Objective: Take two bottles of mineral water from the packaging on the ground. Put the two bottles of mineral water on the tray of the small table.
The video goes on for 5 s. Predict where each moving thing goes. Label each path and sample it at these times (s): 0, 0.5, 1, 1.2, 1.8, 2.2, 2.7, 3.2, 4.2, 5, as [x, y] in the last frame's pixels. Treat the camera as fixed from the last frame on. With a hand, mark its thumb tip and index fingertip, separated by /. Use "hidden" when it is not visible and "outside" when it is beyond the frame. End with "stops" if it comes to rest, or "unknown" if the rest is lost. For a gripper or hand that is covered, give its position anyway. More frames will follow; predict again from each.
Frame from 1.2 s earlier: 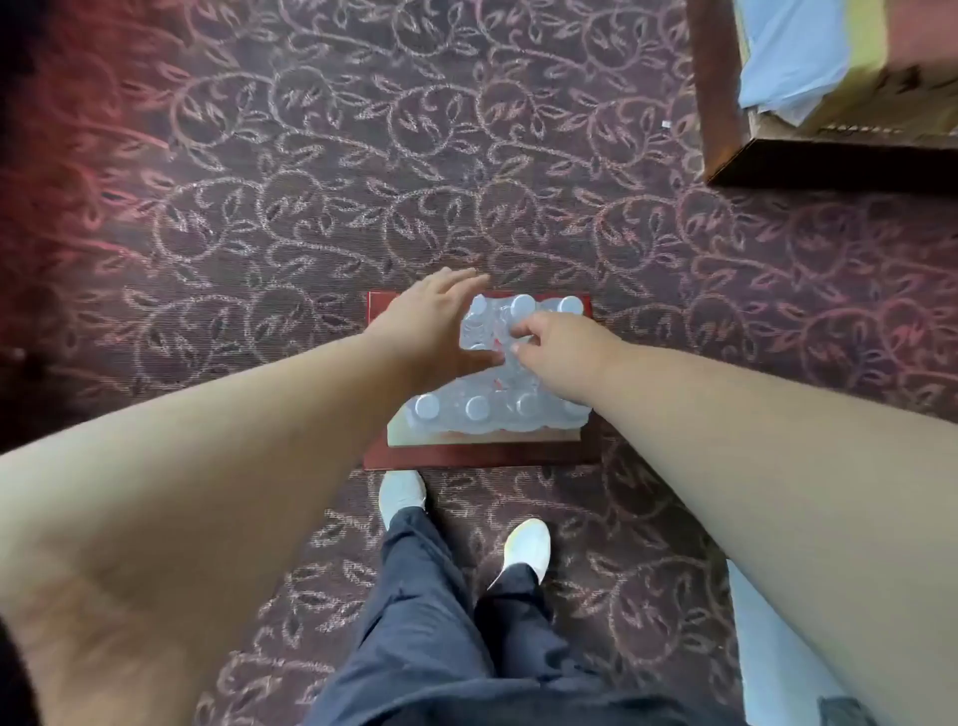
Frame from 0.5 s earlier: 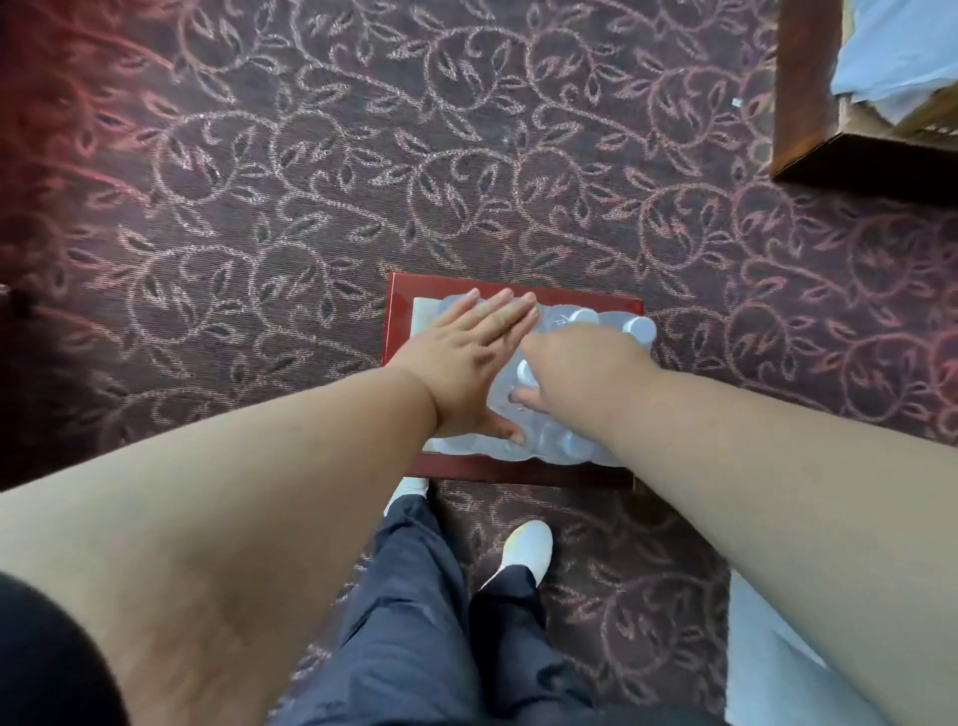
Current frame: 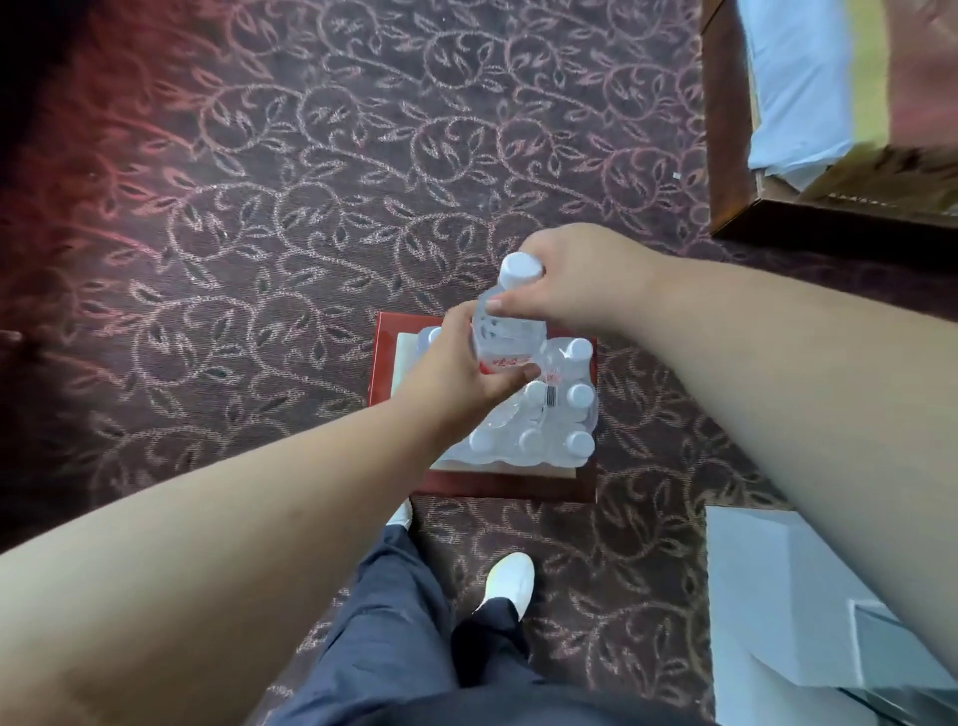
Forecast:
clear water bottle with white cap: [509, 326] [472, 379] [473, 360] [466, 362] [467, 361] [468, 365] [466, 364] [442, 344] hidden hidden
clear water bottle with white cap: hidden hidden hidden hidden [538, 338] [521, 372] [520, 370] [534, 345] hidden hidden
left hand: [533, 368]/[488, 312] [499, 353]/[470, 363] [496, 332]/[438, 309] [487, 334]/[435, 309] [492, 342]/[434, 309] [493, 340]/[444, 314] [488, 325]/[474, 347] [458, 266]/[471, 280] unknown
right hand: [482, 299]/[534, 296] [537, 375]/[536, 378] [529, 419]/[517, 382] [508, 401]/[509, 387] [543, 294]/[551, 278] [534, 264]/[521, 303] [501, 340]/[512, 356] [512, 309]/[493, 324] unknown

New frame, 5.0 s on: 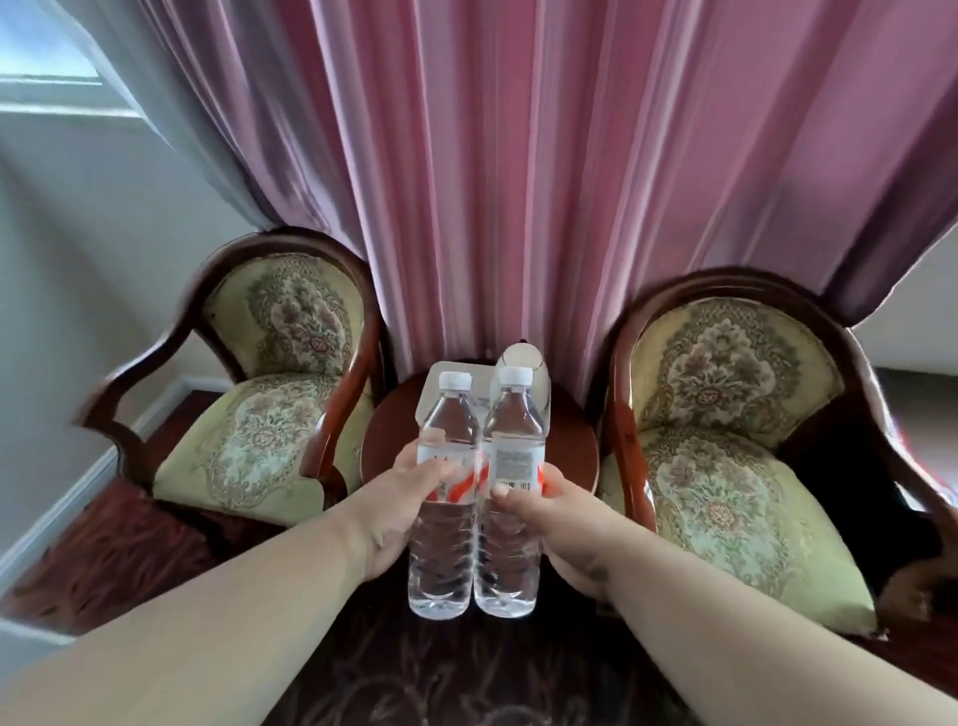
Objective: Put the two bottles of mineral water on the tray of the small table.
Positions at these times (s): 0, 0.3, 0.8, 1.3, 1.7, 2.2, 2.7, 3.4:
clear water bottle with white cap: [446, 497] [416, 382] [441, 328] [442, 350] stops
clear water bottle with white cap: [510, 494] [461, 384] [465, 323] [464, 349] stops
left hand: [471, 462]/[456, 436] [433, 363]/[435, 349] [448, 329]/[451, 318] [448, 358]/[443, 339] [442, 365]/[435, 335] [445, 359]/[438, 335] [447, 358]/[439, 334] [439, 364]/[435, 332]
right hand: [487, 488]/[491, 468] [440, 391]/[458, 358] [453, 333]/[459, 314] [455, 356]/[470, 336] [457, 363]/[470, 341] [470, 352]/[461, 328] [462, 364]/[464, 343] [460, 357]/[466, 340]

